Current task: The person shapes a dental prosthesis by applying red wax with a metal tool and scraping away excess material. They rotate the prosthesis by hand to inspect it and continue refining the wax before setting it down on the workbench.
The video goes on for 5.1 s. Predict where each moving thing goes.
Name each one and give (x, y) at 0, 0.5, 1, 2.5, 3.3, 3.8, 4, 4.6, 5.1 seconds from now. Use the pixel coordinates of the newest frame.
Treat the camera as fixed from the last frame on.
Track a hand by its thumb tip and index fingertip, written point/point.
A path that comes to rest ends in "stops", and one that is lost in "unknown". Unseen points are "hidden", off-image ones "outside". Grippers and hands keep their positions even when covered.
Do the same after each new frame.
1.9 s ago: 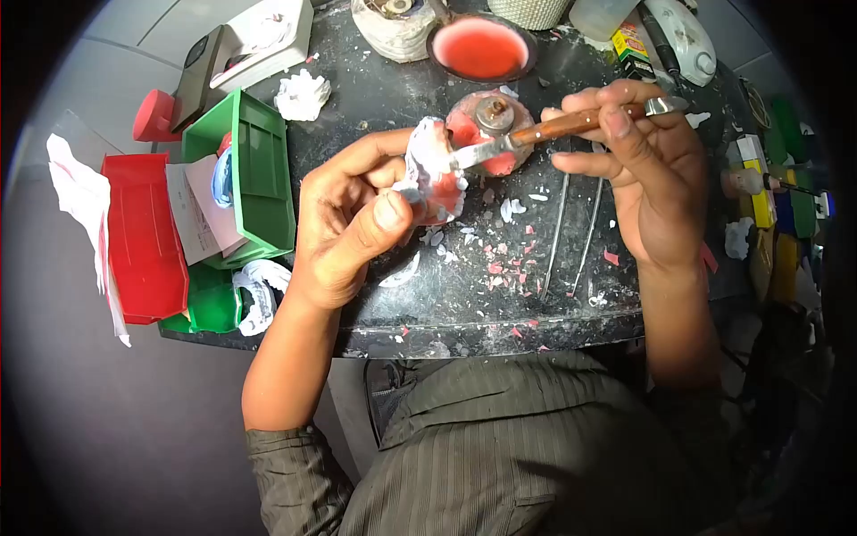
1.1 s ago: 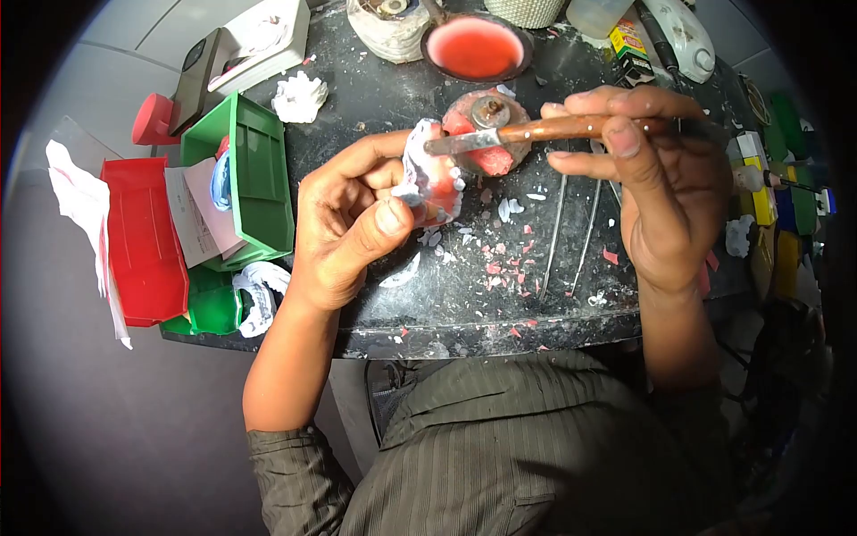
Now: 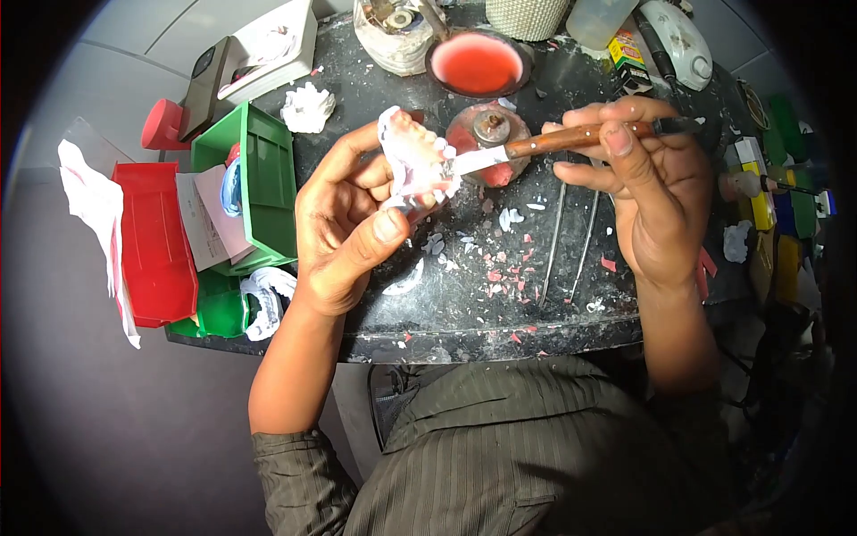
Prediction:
pink wax denture on white plaster cast: (418, 159) (418, 156) (414, 152) (425, 170) (428, 171) (435, 177) stops
wooden-handled metal wax knife: (576, 137) (568, 133) (559, 135) (577, 147) (558, 163) (558, 170) (589, 140) (614, 112) (571, 167)
left hand: (401, 221)/(406, 121) (407, 210)/(399, 113) (397, 209)/(397, 112) (457, 246)/(396, 125) (445, 235)/(395, 141) (465, 262)/(410, 142) (462, 249)/(405, 141) (461, 250)/(406, 140) (463, 257)/(411, 144)
right hand: (621, 130)/(603, 105) (612, 125)/(592, 100) (605, 122)/(591, 110) (650, 162)/(647, 118) (614, 185)/(623, 151) (600, 210)/(617, 161) (650, 169)/(651, 115) (675, 114)/(662, 86) (627, 186)/(623, 141)

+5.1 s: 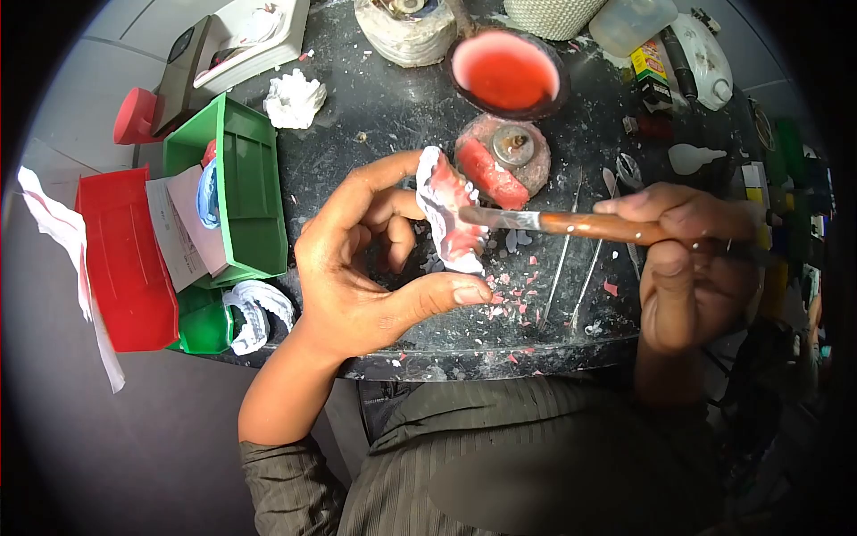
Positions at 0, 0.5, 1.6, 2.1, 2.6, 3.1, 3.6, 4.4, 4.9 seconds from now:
pink wax denture on white plaster cast: (449, 210) (449, 212) (449, 196) (443, 200) (447, 198) (418, 276) (427, 301) (427, 276) (413, 279)
wooden-handled metal wax knife: (613, 228) (611, 230) (657, 137) (627, 207) (640, 198) (583, 286) (535, 305) (542, 306) (641, 156)
left hand: (478, 304)/(421, 161) (478, 309)/(422, 158) (486, 281)/(411, 141) (446, 279)/(410, 147) (451, 266)/(422, 138) (346, 192)/(460, 250) (399, 218)/(467, 288) (390, 188)/(470, 261) (364, 181)/(457, 267)
right hand: (670, 265)/(673, 210) (654, 259)/(667, 215) (708, 174)/(699, 130) (684, 220)/(680, 169) (698, 215)/(687, 168) (672, 305)/(655, 240) (600, 334)/(603, 261) (601, 343)/(612, 274) (717, 168)/(690, 126)

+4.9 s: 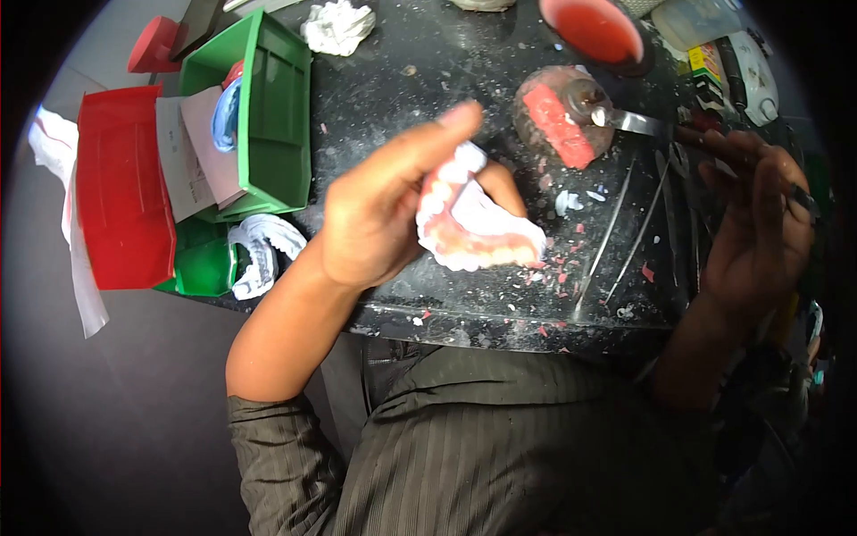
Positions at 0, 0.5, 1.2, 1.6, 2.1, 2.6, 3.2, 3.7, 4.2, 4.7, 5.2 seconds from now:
pink wax denture on white plaster cast: (470, 221) (506, 199) (507, 211) (509, 206) (510, 193) (506, 193) (506, 201) (505, 199) (504, 199) (503, 194) (506, 183)
wooden-handled metal wax knife: (708, 143) (724, 135) (641, 219) (629, 209) (731, 124) (723, 127) (667, 203) (634, 235) (637, 236) (641, 251) (647, 257)
left hand: (429, 98)/(518, 216) (449, 79)/(523, 181) (473, 101)/(527, 193) (474, 105)/(520, 198) (463, 100)/(530, 176) (451, 118)/(539, 160) (458, 131)/(541, 175) (455, 127)/(541, 171) (453, 129)/(536, 168) (450, 126)/(535, 163) (451, 120)/(527, 143)
right hand: (777, 175)/(757, 128) (778, 165)/(752, 127) (708, 244)/(693, 198) (705, 247)/(690, 210) (793, 183)/(774, 139) (787, 171)/(764, 134) (734, 213)/(729, 175) (686, 272)/(695, 221) (694, 263)/(700, 216) (679, 287)/(701, 246) (671, 299)/(701, 261)

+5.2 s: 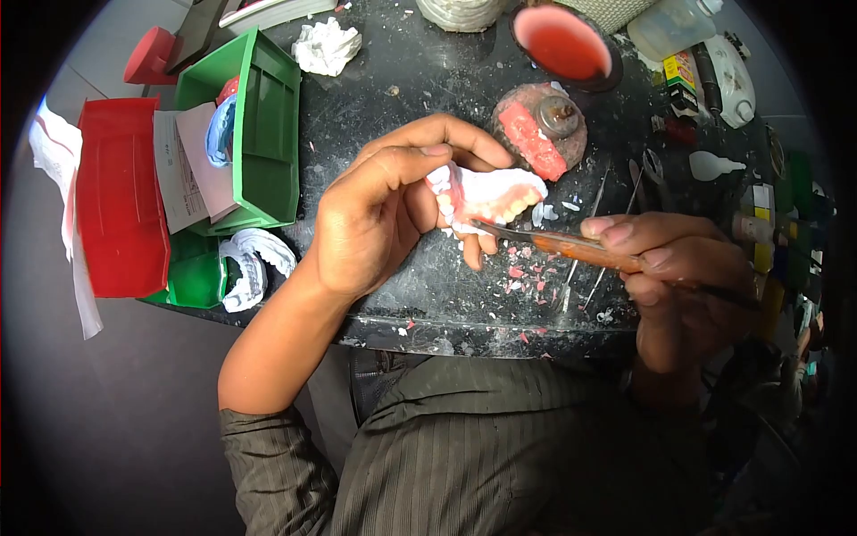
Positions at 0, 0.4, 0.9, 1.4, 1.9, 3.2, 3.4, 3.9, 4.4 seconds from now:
pink wax denture on white plaster cast: (482, 197) (480, 195) (484, 192) (511, 154) (496, 163) (500, 143) (501, 139) (509, 144) (511, 147)
wooden-handled metal wax knife: (613, 257) (622, 245) (623, 226) (666, 217) (659, 198) (697, 155) (693, 153) (685, 204) (679, 208)
left hand: (431, 140)/(502, 159) (428, 143)/(502, 165) (428, 144)/(505, 148) (516, 261)/(451, 64) (514, 275)/(432, 62) (480, 209)/(443, 61) (475, 198)/(444, 61) (480, 205)/(455, 65) (478, 194)/(464, 70)
right hand: (638, 294)/(666, 258) (648, 275)/(676, 241) (663, 254)/(683, 226) (718, 248)/(722, 203) (714, 219)/(669, 205) (745, 188)/(738, 153) (741, 182)/(731, 148) (741, 255)/(748, 199) (734, 254)/(742, 199)

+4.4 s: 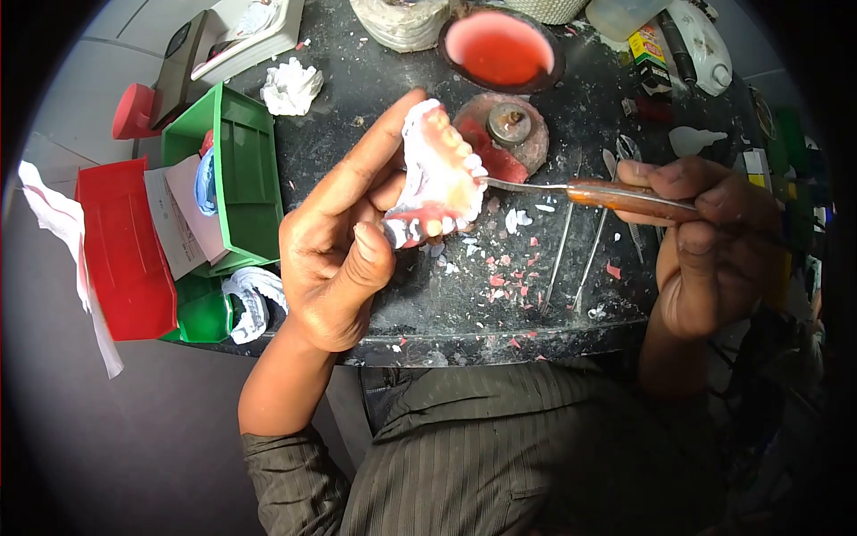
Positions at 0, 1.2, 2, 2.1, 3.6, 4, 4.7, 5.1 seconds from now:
pink wax denture on white plaster cast: (438, 174) (438, 242) (441, 243) (441, 244) (438, 237) (437, 222) (456, 198) (446, 187)
wooden-handled metal wax knife: (632, 200) (615, 233) (663, 131) (657, 129) (584, 269) (592, 262) (657, 139) (654, 135)
left hand: (380, 239)/(399, 100) (342, 172)/(472, 191) (341, 171)/(480, 191) (344, 173)/(483, 193) (343, 162)/(477, 191) (336, 163)/(467, 167) (457, 266)/(418, 103) (470, 260)/(398, 106)
right hand: (704, 239)/(704, 176) (720, 256)/(704, 199) (714, 172)/(713, 128) (708, 165)/(705, 121) (650, 296)/(661, 252) (669, 290)/(673, 240) (720, 162)/(700, 123) (720, 158)/(697, 122)

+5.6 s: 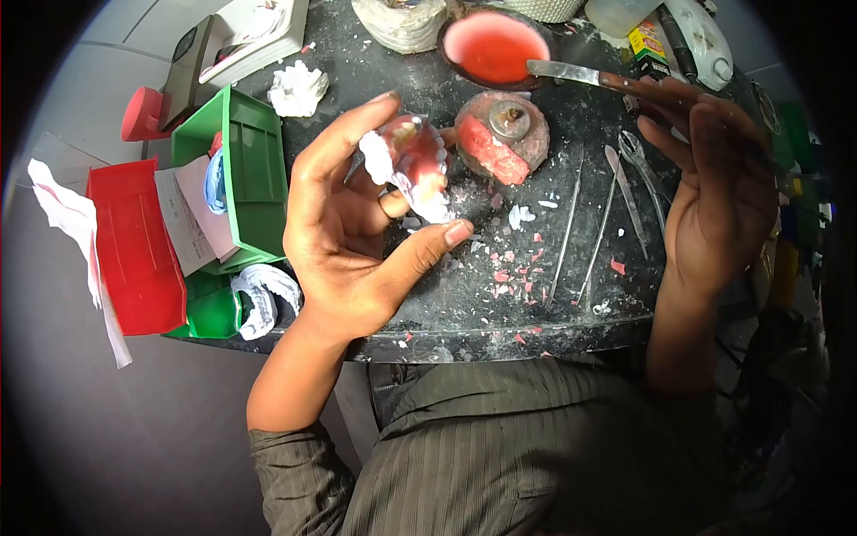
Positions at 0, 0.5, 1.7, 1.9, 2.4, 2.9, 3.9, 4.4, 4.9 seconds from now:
pink wax denture on white plaster cast: (411, 163) (427, 179) (428, 184) (428, 181) (421, 167) (418, 160) (408, 153) (414, 159) (422, 167)
wooden-handled metal wax knife: (652, 94) (603, 176) (587, 190) (587, 187) (624, 151) (647, 121) (661, 102) (613, 134) (581, 169)
left hand: (459, 231)/(365, 95) (475, 258)/(392, 103) (468, 249)/(417, 120) (469, 249)/(416, 123) (465, 238)/(393, 109) (460, 228)/(392, 113) (453, 214)/(372, 96) (456, 226)/(384, 99) (461, 231)/(394, 99)
right hand: (714, 123)/(696, 86) (679, 185)/(617, 191) (644, 201)/(650, 162) (633, 202)/(642, 161) (687, 170)/(669, 123) (710, 141)/(693, 105) (728, 144)/(716, 105) (695, 150)/(652, 132) (642, 168)/(597, 202)

